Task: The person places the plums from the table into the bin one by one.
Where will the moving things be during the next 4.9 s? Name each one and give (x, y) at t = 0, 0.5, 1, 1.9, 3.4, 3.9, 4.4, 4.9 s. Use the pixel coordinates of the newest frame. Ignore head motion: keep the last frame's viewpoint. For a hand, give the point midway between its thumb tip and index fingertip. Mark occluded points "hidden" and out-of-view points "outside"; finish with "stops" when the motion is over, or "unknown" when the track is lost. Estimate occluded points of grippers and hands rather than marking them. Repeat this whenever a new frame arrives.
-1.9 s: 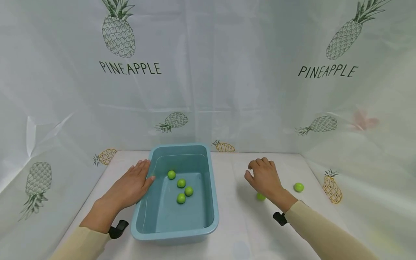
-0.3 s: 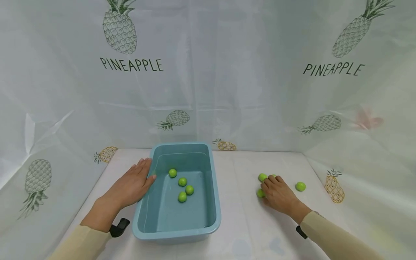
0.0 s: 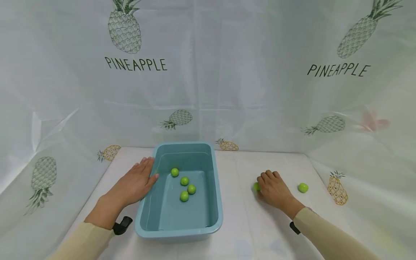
green plum: (257, 187) (256, 174) (252, 163) (214, 144) (196, 171) (198, 177) stops
right hand: (264, 189) (263, 178) (258, 166) (222, 144) (198, 159) (199, 157) (232, 155) (286, 169)

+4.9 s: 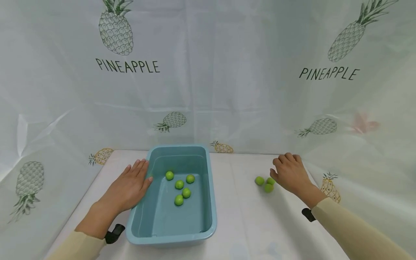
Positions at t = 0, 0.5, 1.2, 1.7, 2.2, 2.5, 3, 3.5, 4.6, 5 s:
green plum: (296, 189) (296, 189) (296, 189) (296, 188) (289, 181) (284, 176) (271, 168) (255, 164) (192, 169) (183, 183)
right hand: (279, 171) (299, 187) (302, 195) (304, 193) (297, 187) (291, 180) (278, 172) (262, 166) (197, 172) (188, 186)

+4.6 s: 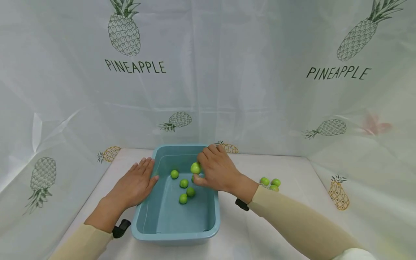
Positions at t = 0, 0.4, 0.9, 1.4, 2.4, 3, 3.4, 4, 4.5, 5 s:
green plum: (196, 168) (187, 182) (189, 187) (188, 209) stops
green plum: (265, 181) (265, 181) (265, 181) (265, 181) (265, 181) (265, 181) (264, 182) (263, 181) (259, 175) (250, 165)
right hand: (200, 171) (192, 185) (193, 191) (193, 190) (248, 164) (271, 179) (272, 184) (270, 184) (266, 178) (257, 169)

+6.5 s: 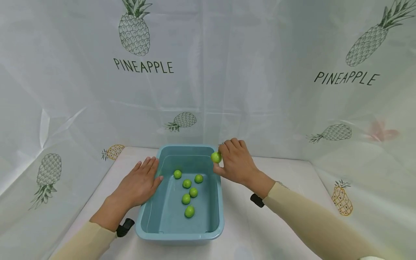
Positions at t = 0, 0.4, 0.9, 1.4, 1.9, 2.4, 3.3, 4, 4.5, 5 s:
green plum: (216, 157) (203, 167) (202, 168) (206, 183) stops
green plum: hidden (279, 186) (279, 186) (279, 186) (279, 186) (279, 186) (279, 186) (279, 185) (284, 180) (280, 174)
right hand: (222, 160) (207, 171) (207, 173) (208, 173) (221, 166) (274, 171) (285, 186) (282, 186) (291, 183) (286, 179)

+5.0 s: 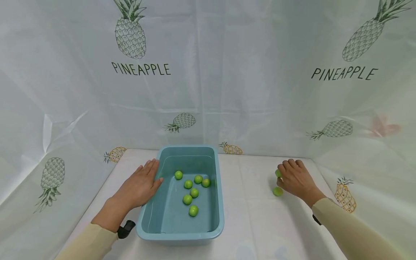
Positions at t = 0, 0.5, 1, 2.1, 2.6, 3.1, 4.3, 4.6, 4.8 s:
green plum: (279, 173) (270, 169) (262, 167) (203, 177) (201, 183) (196, 204) stops
right hand: (287, 177) (277, 172) (269, 170) (207, 180) (204, 187) (205, 186) (273, 187) (287, 192) (286, 195)

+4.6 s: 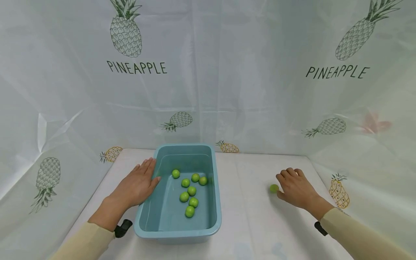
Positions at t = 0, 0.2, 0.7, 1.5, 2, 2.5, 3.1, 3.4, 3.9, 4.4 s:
green plum: (274, 188) (274, 188) (272, 188) (263, 178) (260, 175) (258, 175) (252, 172) (247, 167) (221, 154) (195, 164)
right hand: (283, 189) (282, 192) (281, 191) (268, 181) (266, 178) (264, 177) (257, 174) (253, 169) (226, 156) (200, 167)

